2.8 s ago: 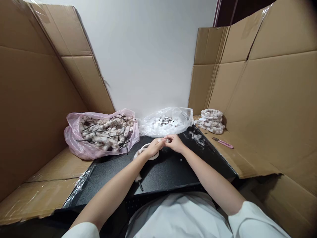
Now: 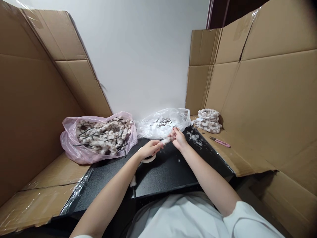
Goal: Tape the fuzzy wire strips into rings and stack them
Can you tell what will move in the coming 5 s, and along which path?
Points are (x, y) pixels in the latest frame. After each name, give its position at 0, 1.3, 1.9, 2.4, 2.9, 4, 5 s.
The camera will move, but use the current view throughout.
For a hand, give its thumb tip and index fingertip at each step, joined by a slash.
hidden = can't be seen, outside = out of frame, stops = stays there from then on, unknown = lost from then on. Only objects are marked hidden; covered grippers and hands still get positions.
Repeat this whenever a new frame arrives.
fuzzy spotted wire strip: (144, 153) (177, 138) (166, 144) (169, 138) (168, 145) (173, 143) (162, 133)
left hand: (164, 143)/(162, 149) (158, 142)/(155, 146) (136, 127)/(138, 134) (135, 128)/(134, 136) (140, 129)/(137, 138) (136, 128)/(132, 137) (133, 127)/(130, 136)
right hand: (174, 124)/(175, 129) (215, 114)/(213, 119) (193, 122)/(194, 122) (204, 123)/(203, 126) (196, 124)/(198, 126) (149, 151)/(149, 142) (192, 124)/(189, 124)

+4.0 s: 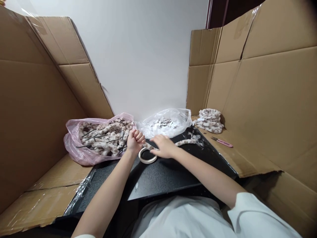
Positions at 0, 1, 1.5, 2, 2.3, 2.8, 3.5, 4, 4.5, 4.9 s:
fuzzy spotted wire strip: (174, 144) (163, 134) (161, 149) (145, 144) (149, 147) (142, 146) (140, 143) stops
roll of white tape: (148, 155) (148, 155) (148, 155) (148, 155) (148, 155) (143, 152) (139, 149) stops
left hand: (137, 129)/(134, 139) (135, 129)/(132, 138) (162, 141)/(158, 144) (138, 131)/(132, 135) (148, 135)/(143, 140) (141, 152)/(140, 150) (142, 146)/(138, 145) stops
right hand: (151, 152)/(151, 144) (193, 124)/(190, 124) (165, 133)/(160, 130) (159, 175)/(154, 157) (171, 162)/(168, 147) (176, 148)/(176, 138) (183, 145)/(184, 137) (162, 154)/(162, 143) (175, 148)/(177, 138) (150, 174)/(149, 157)

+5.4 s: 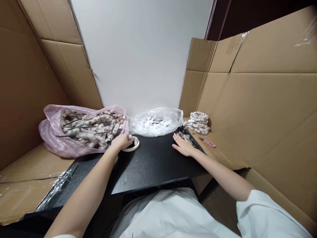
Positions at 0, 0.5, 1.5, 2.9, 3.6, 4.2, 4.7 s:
right hand: (170, 145)/(171, 136) (155, 166)/(153, 151) (181, 138)/(182, 129) (183, 130)/(185, 125) (179, 133)/(179, 132) (179, 132)/(182, 130) (171, 134)/(172, 132)

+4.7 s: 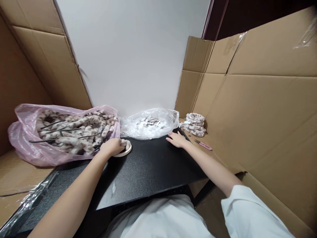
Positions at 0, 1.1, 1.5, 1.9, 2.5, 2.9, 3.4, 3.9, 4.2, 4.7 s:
fuzzy spotted wire strip: (126, 143) (126, 144) (126, 144) (126, 144) (126, 144) (126, 144) (141, 137) (148, 151) stops
small white tag: hidden hidden hidden hidden hidden hidden hidden (150, 126) (152, 131) (148, 141)
left hand: (123, 146)/(120, 148) (124, 147)/(121, 147) (124, 147)/(121, 147) (124, 147)/(121, 147) (124, 147)/(121, 147) (124, 147)/(122, 147) (139, 142)/(134, 145) (145, 143)/(147, 147) (144, 139)/(143, 148) (145, 144)/(146, 143)
right hand: (167, 137)/(168, 135) (162, 144)/(165, 136) (174, 143)/(176, 133) (166, 158)/(163, 142) (168, 148)/(167, 138) (169, 135)/(165, 131) (151, 132)/(151, 129) (149, 127)/(149, 127) (152, 127)/(155, 128) (148, 139)/(151, 138)

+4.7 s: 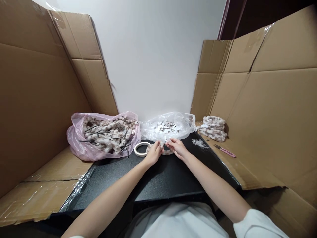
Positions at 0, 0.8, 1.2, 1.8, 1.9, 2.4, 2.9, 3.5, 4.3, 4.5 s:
left hand: (163, 146)/(163, 146) (163, 145)/(162, 146) (164, 145)/(161, 147) (163, 146)/(161, 151) (164, 148)/(161, 152) (163, 147)/(161, 151) (163, 147)/(161, 152) (163, 147)/(160, 152) (163, 145)/(162, 151) (160, 142)/(159, 149)
right hand: (166, 142)/(168, 140) (165, 147)/(166, 147) (165, 146)/(165, 143) (166, 144)/(167, 142) (166, 145)/(167, 142) (164, 147)/(165, 143) (165, 146)/(166, 143) (164, 144)/(167, 143) (165, 144)/(160, 138) (163, 146)/(157, 137)

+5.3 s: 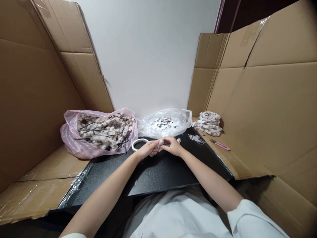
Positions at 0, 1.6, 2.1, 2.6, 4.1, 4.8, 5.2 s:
fuzzy spotted wire strip: (162, 146) (166, 146) (167, 145) (166, 143) (169, 143) (162, 143) (167, 141)
roll of white tape: (140, 145) (140, 145) (140, 145) (140, 145) (140, 145) (165, 145) (162, 149)
small white tag: (161, 142) (164, 151) (163, 150) (157, 145) hidden (151, 135) (152, 139)
left hand: (161, 140)/(158, 148) (163, 144)/(161, 146) (161, 145)/(159, 148) (160, 144)/(158, 147) (166, 149)/(165, 154) (157, 138)/(164, 145) (165, 148)/(157, 156)

